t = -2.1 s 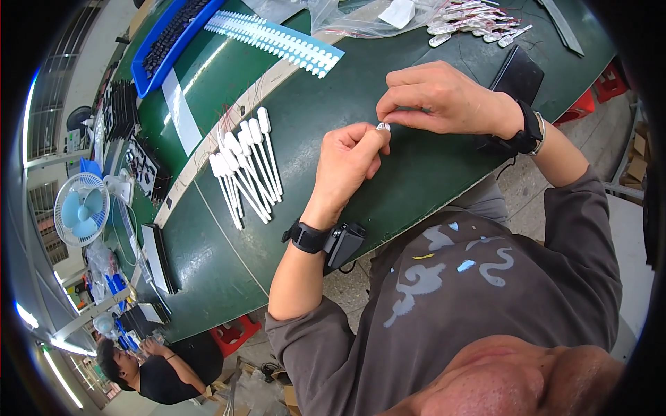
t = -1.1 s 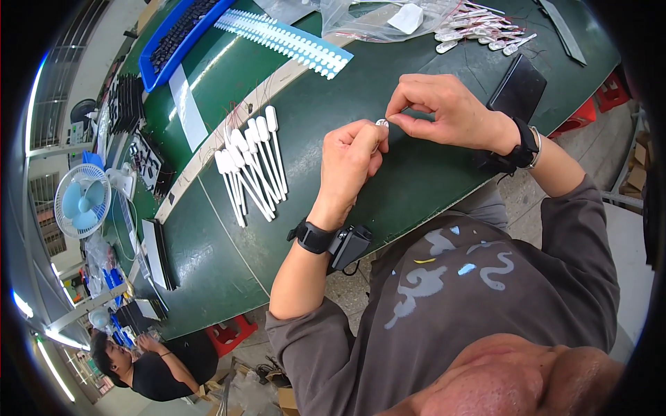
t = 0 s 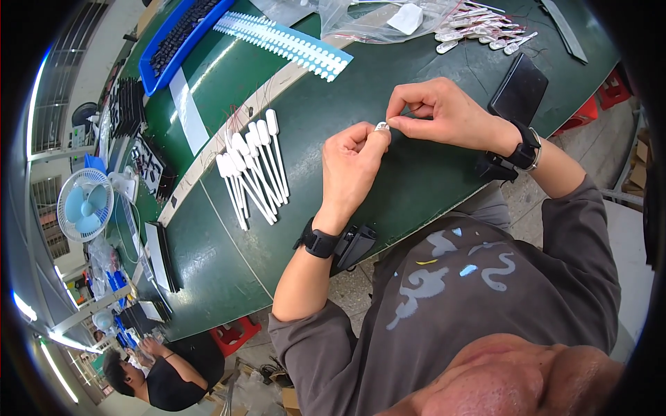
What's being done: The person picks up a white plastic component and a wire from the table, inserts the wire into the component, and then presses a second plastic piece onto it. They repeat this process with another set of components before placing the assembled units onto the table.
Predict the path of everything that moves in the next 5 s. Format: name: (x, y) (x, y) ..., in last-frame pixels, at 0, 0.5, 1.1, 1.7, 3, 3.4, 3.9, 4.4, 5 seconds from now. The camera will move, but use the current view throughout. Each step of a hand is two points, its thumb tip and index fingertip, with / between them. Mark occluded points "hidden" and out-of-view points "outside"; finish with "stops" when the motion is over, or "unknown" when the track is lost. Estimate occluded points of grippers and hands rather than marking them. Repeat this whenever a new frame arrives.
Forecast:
white plastic housing half with wires: (381, 127) (379, 127) (373, 121) (368, 133) (368, 136) (371, 139) (366, 138) (375, 129) (376, 137)
left hand: (382, 131)/(380, 154) (382, 132)/(378, 151) (377, 124)/(377, 146) (378, 129)/(370, 134) (376, 132)/(370, 134) (380, 134)/(374, 139) (377, 133)/(374, 140) (378, 131)/(382, 151) (381, 140)/(378, 158)
right hand: (402, 124)/(403, 121) (395, 126)/(392, 126) (408, 135)/(401, 127) (389, 118)/(382, 118) (385, 121)/(380, 125) (384, 123)/(378, 125) (385, 122)/(384, 129) (392, 124)/(387, 122) (396, 131)/(393, 124)

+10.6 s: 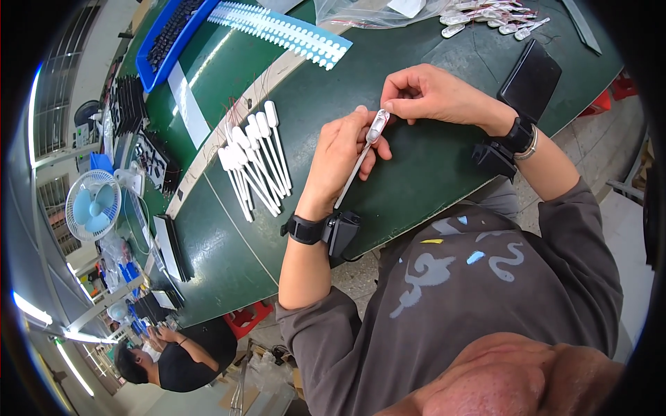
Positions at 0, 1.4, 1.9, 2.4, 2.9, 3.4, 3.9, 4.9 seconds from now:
white plastic housing half with wires: (366, 149) (376, 122) (379, 123) (377, 125) (379, 126) (376, 125) (383, 103) (389, 98)
white plastic cover half: hidden hidden outside (322, 88) (349, 88) (325, 82) (372, 102) (377, 102)
left hand: (361, 107)/(389, 123) outside outside (306, 93)/(303, 91) (350, 94)/(340, 85) (337, 95)/(327, 85) (372, 116)/(358, 91) (376, 116)/(366, 95)
right hand: (390, 109)/(393, 116) (399, 92)/(403, 98) (402, 93)/(406, 100) (399, 90)/(403, 97) (404, 87)/(406, 95) (400, 88)/(404, 95) stops

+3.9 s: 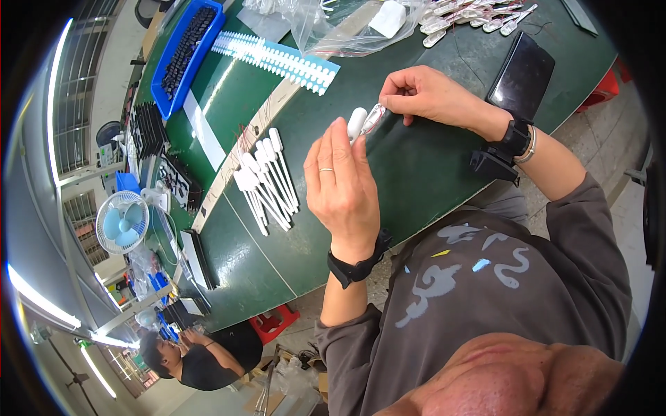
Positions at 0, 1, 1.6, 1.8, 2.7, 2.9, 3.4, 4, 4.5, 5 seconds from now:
white plastic housing half with wires: (371, 122) (376, 117) (375, 120) (374, 121) (375, 138) (372, 139) (367, 139) (383, 139) (391, 139) (372, 106)
white plastic cover half: (354, 127) (366, 122) (365, 125) (364, 124) (370, 136) (367, 139) (364, 135) (380, 136) (390, 135) (369, 104)
left hand: (356, 139)/(338, 119) (367, 135)/(354, 117) (366, 137)/(354, 118) (365, 137)/(354, 116) (371, 147)/(362, 136) (368, 147)/(361, 137) (363, 139)/(363, 126) (396, 152)/(384, 144) (329, 136)/(326, 123) (392, 129)/(390, 112)
right hand: (384, 102)/(388, 108) (381, 105)/(387, 113) (379, 110)/(386, 118) (378, 107)/(382, 117) (388, 136)/(378, 124) (386, 140)/(378, 130) (378, 143)/(358, 128) (386, 141)/(372, 135) (381, 153)/(372, 141) (376, 110)/(360, 98)

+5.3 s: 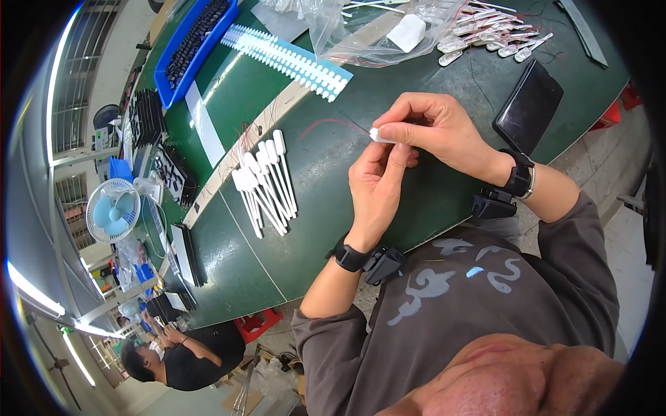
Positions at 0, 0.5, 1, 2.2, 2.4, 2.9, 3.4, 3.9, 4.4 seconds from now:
white plastic housing half with wires: (379, 136) (378, 162) (388, 153) (386, 148) (387, 145) (386, 142) (387, 144) (387, 147) (390, 153)
white plastic cover half: (376, 134) (376, 161) (384, 154) (382, 148) (384, 144) (383, 142) (382, 144) (383, 148) (387, 153)
left hand: (405, 146)/(406, 134) (357, 141)/(383, 153) (378, 144)/(401, 150) (384, 152)/(377, 148) (386, 152)/(379, 143) (385, 151)/(376, 140) (384, 151)/(375, 138) (384, 155)/(377, 138) (386, 162)/(380, 127)
right hand: (388, 131)/(378, 129) (391, 107)/(375, 114) (389, 128)/(379, 129) (390, 139)/(376, 133) (392, 142)/(373, 131) (392, 148)/(374, 134) (391, 152)/(374, 140) (392, 150)/(373, 141) (389, 138)/(374, 132)

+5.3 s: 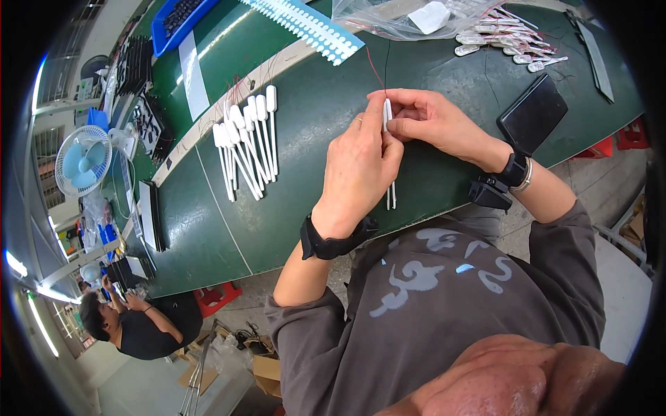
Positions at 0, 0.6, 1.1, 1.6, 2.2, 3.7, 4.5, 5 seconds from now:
white plastic housing half with wires: (389, 121) (388, 121) (388, 114) (390, 117) (384, 115) (351, 104) (349, 116) (353, 96)
white plastic cover half: (385, 121) (384, 121) (386, 111) (389, 114) (384, 111) (350, 101) (348, 113) (353, 94)
left hand: (386, 138)/(378, 96) (388, 134)/(382, 98) (383, 122)/(377, 108) (386, 123)/(381, 110) (360, 111)/(363, 103) (361, 111)/(353, 93) (376, 118)/(363, 100) (377, 110)/(360, 81)
right hand: (389, 124)/(367, 103) (390, 118)/(371, 106) (400, 116)/(388, 101) (403, 124)/(396, 107) (419, 65)/(401, 86) (391, 103)/(382, 88) (399, 99)/(384, 81) (384, 109)/(368, 92)

